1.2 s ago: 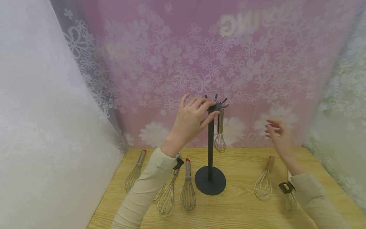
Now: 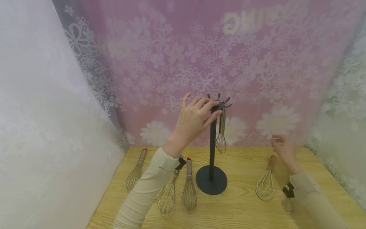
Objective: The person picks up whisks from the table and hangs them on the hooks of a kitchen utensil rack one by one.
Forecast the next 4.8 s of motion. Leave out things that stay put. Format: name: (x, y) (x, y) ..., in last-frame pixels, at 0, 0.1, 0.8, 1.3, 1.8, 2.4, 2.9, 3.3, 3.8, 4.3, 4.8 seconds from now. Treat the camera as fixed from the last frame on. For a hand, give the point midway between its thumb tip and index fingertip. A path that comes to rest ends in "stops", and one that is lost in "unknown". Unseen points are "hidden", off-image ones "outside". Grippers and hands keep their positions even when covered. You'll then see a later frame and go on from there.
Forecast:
wooden-handled whisk: (267, 177) (267, 177) (267, 177) (267, 177) (266, 175) (266, 175) (266, 174) (266, 173) (264, 170) (260, 168) (259, 165)
right hand: (275, 137) (275, 139) (277, 152) (277, 162) (272, 161) (272, 159) (274, 154) (273, 151) (269, 148) (265, 146) (265, 145)

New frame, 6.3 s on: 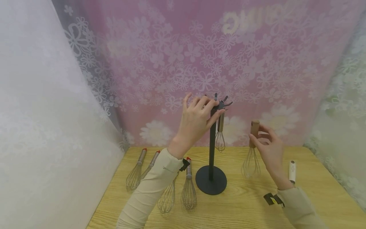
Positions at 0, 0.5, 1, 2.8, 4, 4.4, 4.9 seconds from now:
wooden-handled whisk: (252, 149) (250, 144) (248, 141) (239, 128) (233, 128) stops
right hand: (257, 130) (254, 125) (252, 122) (239, 109) (232, 110) stops

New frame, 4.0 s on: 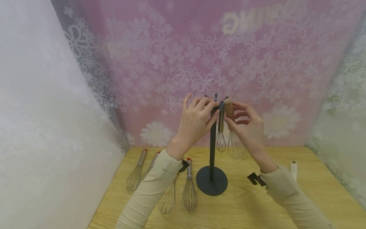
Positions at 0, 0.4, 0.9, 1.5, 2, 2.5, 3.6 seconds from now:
right hand: (232, 110) (232, 110) (233, 111) (241, 109) (254, 109) (269, 113) (295, 130)

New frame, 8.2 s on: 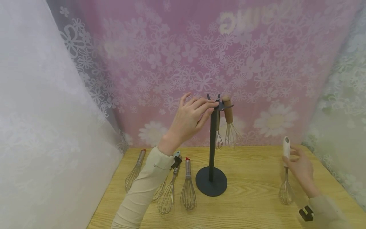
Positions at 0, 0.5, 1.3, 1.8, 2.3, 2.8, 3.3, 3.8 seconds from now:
white-handled whisk: (287, 169) (284, 165) (280, 159) (279, 157) (276, 157) (272, 156) (267, 153) (263, 151)
right hand: (289, 151) (289, 149) (286, 145) (284, 143) (281, 143) (277, 142) (271, 141) (267, 139)

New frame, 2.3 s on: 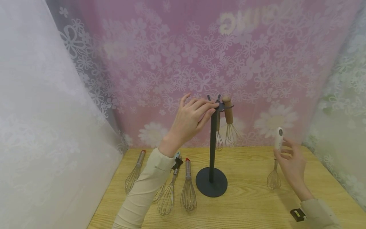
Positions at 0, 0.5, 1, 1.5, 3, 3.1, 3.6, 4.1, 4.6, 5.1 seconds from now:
white-handled whisk: (276, 158) (273, 156) (268, 154) (263, 152) (257, 150) (256, 150) (254, 149) (252, 149) (251, 148) (249, 146)
right hand: (282, 144) (278, 143) (272, 141) (267, 140) (262, 138) (262, 138) (259, 137) (258, 137) (255, 136) (253, 134)

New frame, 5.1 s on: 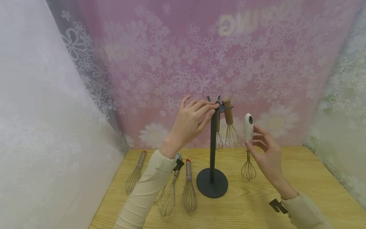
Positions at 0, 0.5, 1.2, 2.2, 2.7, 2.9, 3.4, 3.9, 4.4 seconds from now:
white-handled whisk: (249, 146) (246, 145) (241, 140) (239, 138) (236, 139) (233, 139) (229, 137) stops
right hand: (253, 135) (249, 133) (245, 128) (240, 124) (237, 125) (235, 125) (233, 125) (234, 124) (244, 118)

